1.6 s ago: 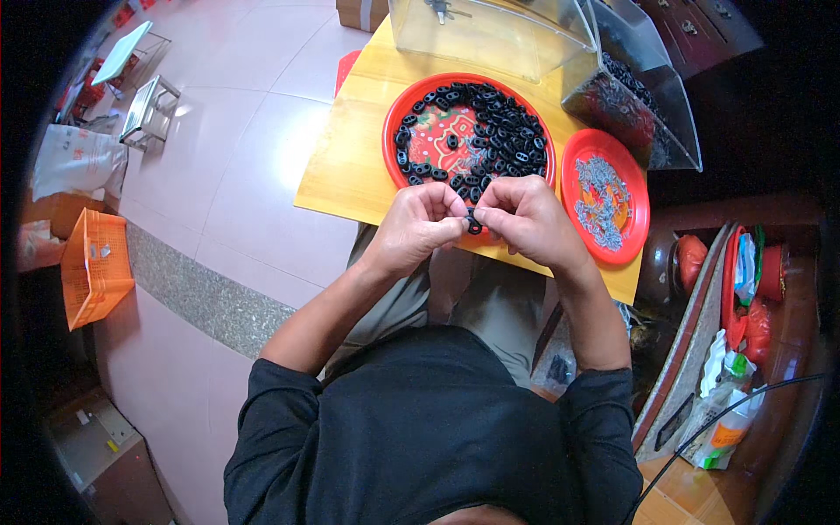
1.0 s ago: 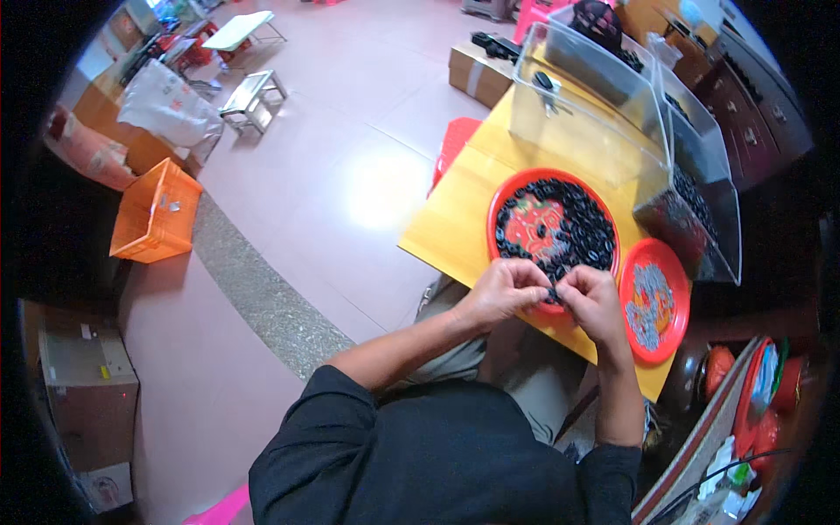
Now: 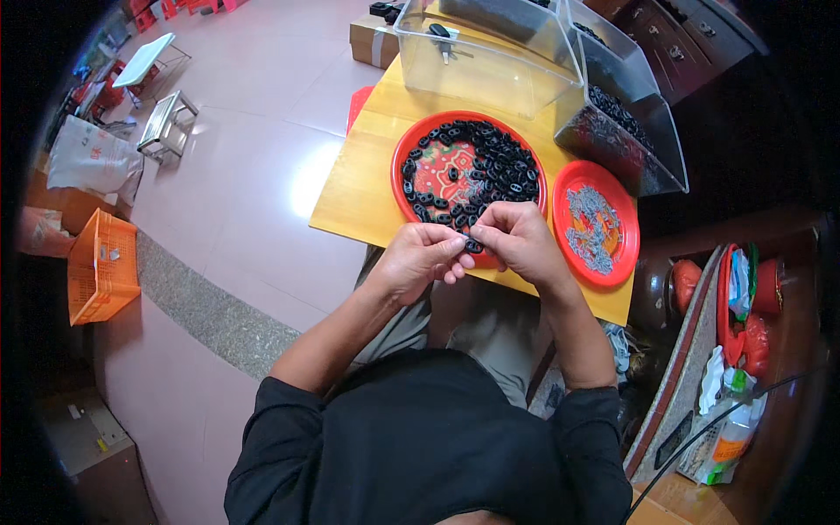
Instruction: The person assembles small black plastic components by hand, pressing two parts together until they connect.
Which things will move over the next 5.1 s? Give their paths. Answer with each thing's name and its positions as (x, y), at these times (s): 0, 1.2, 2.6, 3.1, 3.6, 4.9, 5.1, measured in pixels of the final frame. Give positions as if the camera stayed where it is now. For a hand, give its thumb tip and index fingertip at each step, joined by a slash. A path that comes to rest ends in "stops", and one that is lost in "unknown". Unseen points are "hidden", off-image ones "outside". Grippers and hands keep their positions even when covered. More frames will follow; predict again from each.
black oval plastic cord lock: (472, 244) (475, 247) (669, 131) hidden hidden hidden hidden
left hand: (459, 237)/(467, 245) (464, 245)/(469, 254) (474, 279)/(477, 284) (462, 280)/(464, 282) (449, 253)/(453, 254) (472, 184)/(464, 182) (467, 188)/(463, 186)
right hand: (476, 231)/(481, 240) (479, 255)/(477, 246) (666, 132)/(671, 122) (479, 170)/(481, 168) (484, 172)/(482, 167) (492, 183)/(493, 168) (487, 186)/(488, 174)

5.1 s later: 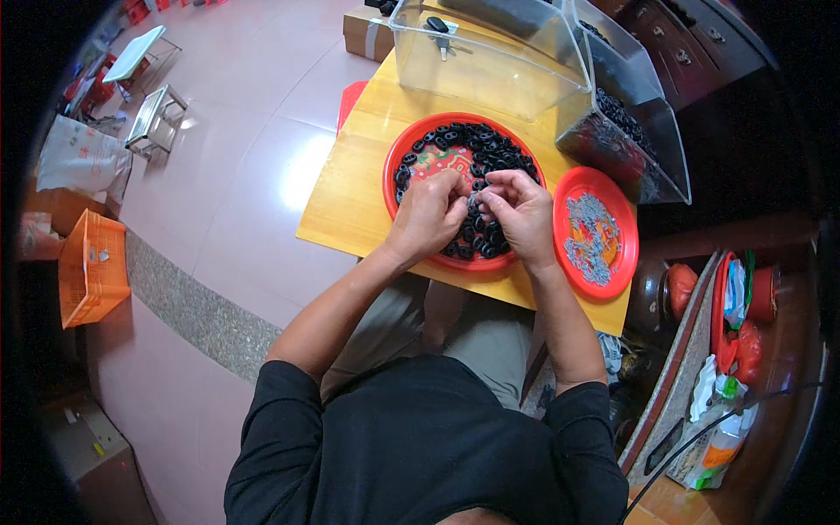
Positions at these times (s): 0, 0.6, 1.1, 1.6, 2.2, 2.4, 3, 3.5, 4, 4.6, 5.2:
small black plastic insert: hidden hidden hidden hidden hidden hidden (457, 211) (466, 220) (465, 220) (474, 221) (478, 231)
small metal spring: (474, 198) (424, 197) (399, 195) (394, 195) (393, 197) (392, 197) (447, 214) (459, 217) (460, 219) hidden hidden
left hand: (463, 197)/(459, 194) (421, 195)/(418, 200) (394, 192)/(396, 197) (391, 193)/(391, 199) (390, 194)/(392, 199) (391, 192)/(393, 200) (434, 218)/(437, 211) (445, 220)/(452, 216) (448, 223)/(453, 217) (449, 212)/(459, 214) (448, 224)/(451, 240)
right hand: (485, 194)/(486, 182) (447, 181)/(457, 174) (457, 152)/(454, 143) (475, 142)/(469, 134) (437, 153)/(440, 152) (437, 149)/(442, 148) (465, 210)/(460, 216) (476, 215)/(472, 221) (472, 221)/(472, 229) (480, 220)/(480, 228) (481, 231)/(468, 230)

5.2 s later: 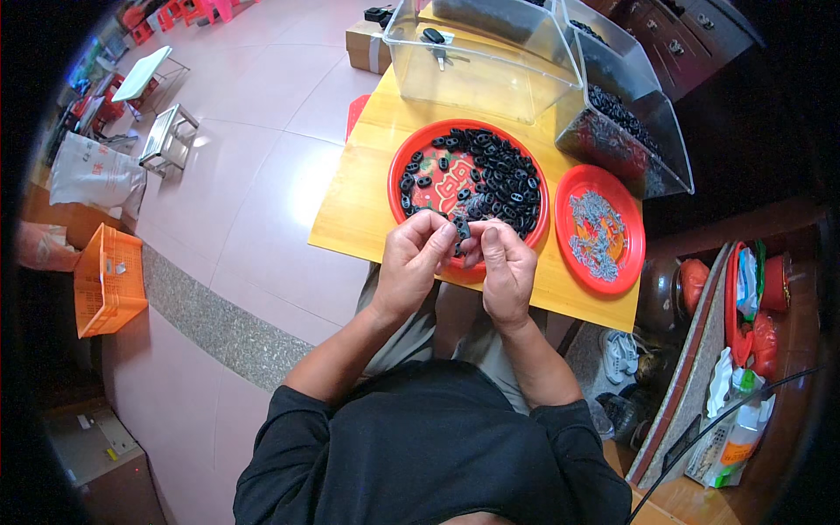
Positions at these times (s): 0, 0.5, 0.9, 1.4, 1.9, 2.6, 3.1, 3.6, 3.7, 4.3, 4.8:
small black plastic insert: (478, 230) (533, 221) (536, 230) (521, 229) (512, 231) (553, 219) (534, 234) (523, 234) (522, 233) (507, 241) (503, 251)
black oval plastic shell: hidden hidden hidden hidden hidden hidden hidden (493, 236) (493, 236) (483, 251) (480, 259)
left hand: (449, 224)/(452, 240) (426, 199)/(422, 203) (463, 192)/(456, 184) (484, 221)/(490, 209) (472, 233)/(479, 221) (450, 213)/(450, 211) (489, 238)/(488, 228) (484, 238)/(489, 241) (484, 239)/(490, 244) (481, 248)/(481, 250) (474, 255)/(474, 256)
right hand: (480, 230)/(468, 230) (533, 222)/(531, 224) (536, 231)/(534, 235) (525, 231)/(518, 234) (517, 235)/(510, 237) (558, 221)/(551, 221) (538, 236)/(532, 236) (527, 237)/(521, 237) (526, 237)/(521, 237) (506, 247)/(505, 247) (505, 252)/(507, 262)

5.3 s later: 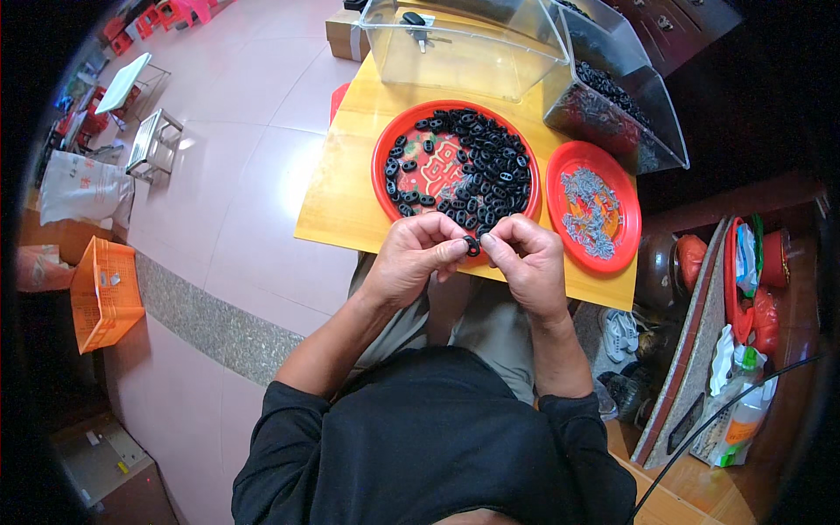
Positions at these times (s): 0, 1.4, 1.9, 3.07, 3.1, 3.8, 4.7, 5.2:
left hand: (463, 241)/(461, 242) (460, 231)/(455, 238) (460, 246)/(453, 255) (407, 230)/(409, 232) (408, 230)/(410, 231) (423, 238)/(427, 240) (456, 197)/(454, 187) (447, 196)/(435, 202)
right hand: (485, 239)/(490, 247) (467, 256)/(475, 216) (468, 258)/(475, 224) (568, 137)/(570, 125) (536, 157)/(535, 147) (481, 192)/(481, 194) (465, 193)/(468, 200) (451, 125)/(460, 119)

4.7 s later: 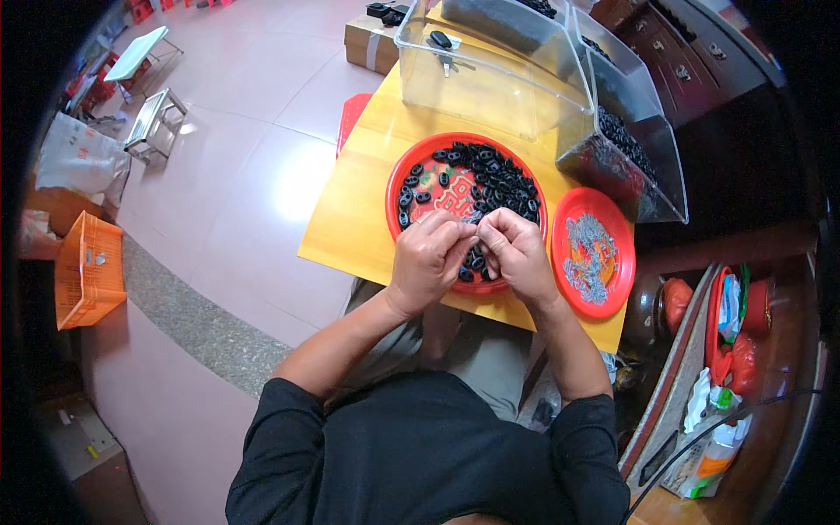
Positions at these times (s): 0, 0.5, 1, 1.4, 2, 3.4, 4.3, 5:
small black plastic insert: hidden hidden hidden hidden hidden (511, 252) (534, 258) (504, 258)
left hand: (470, 238)/(471, 228) (460, 235)/(447, 239) (463, 244)/(459, 239) (462, 238)/(457, 232) (460, 255)/(457, 254) (427, 216)/(428, 212) (465, 204)/(464, 195) (482, 272)/(489, 256)
right hand: (478, 234)/(480, 241) (468, 157)/(477, 153) (476, 163)/(475, 157) (461, 189)/(466, 184) (462, 196)/(469, 188) (514, 250)/(514, 254) (535, 259)/(535, 261) (509, 261)/(509, 258)

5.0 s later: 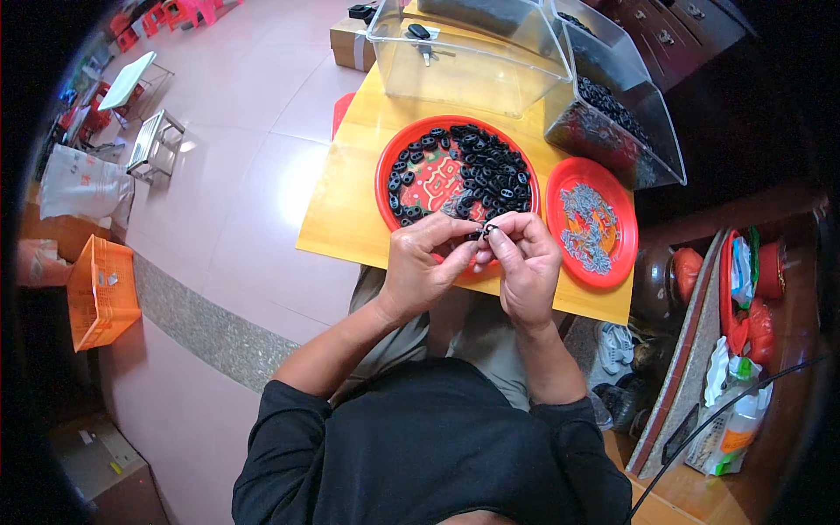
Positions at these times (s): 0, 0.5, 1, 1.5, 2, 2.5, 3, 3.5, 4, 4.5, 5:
small black plastic insert: (490, 228) (495, 231) (497, 245) (493, 244) (488, 246) (481, 240) hidden hidden hidden hidden hidden
black oval plastic shell: (476, 235) (475, 235) (474, 239) (475, 239) (475, 240) (473, 238) (475, 261) (482, 264) (661, 124) hidden hidden
left hand: (471, 246)/(476, 228) (469, 244)/(475, 225) (468, 246)/(468, 230) (470, 246)/(468, 232) (471, 246)/(469, 233) (465, 245)/(467, 234) (468, 261)/(457, 234) (476, 267)/(462, 252) (424, 251)/(421, 252) (416, 248)/(413, 254) (405, 248)/(403, 253)
right hand: (495, 230)/(495, 227) (500, 230)/(499, 234) (495, 246)/(499, 255) (492, 245)/(497, 254) (490, 245)/(495, 254) (480, 247)/(482, 250) (471, 275)/(471, 247) (474, 272)/(478, 255) (658, 125)/(668, 112) (449, 181)/(452, 181) (467, 147)/(467, 145)

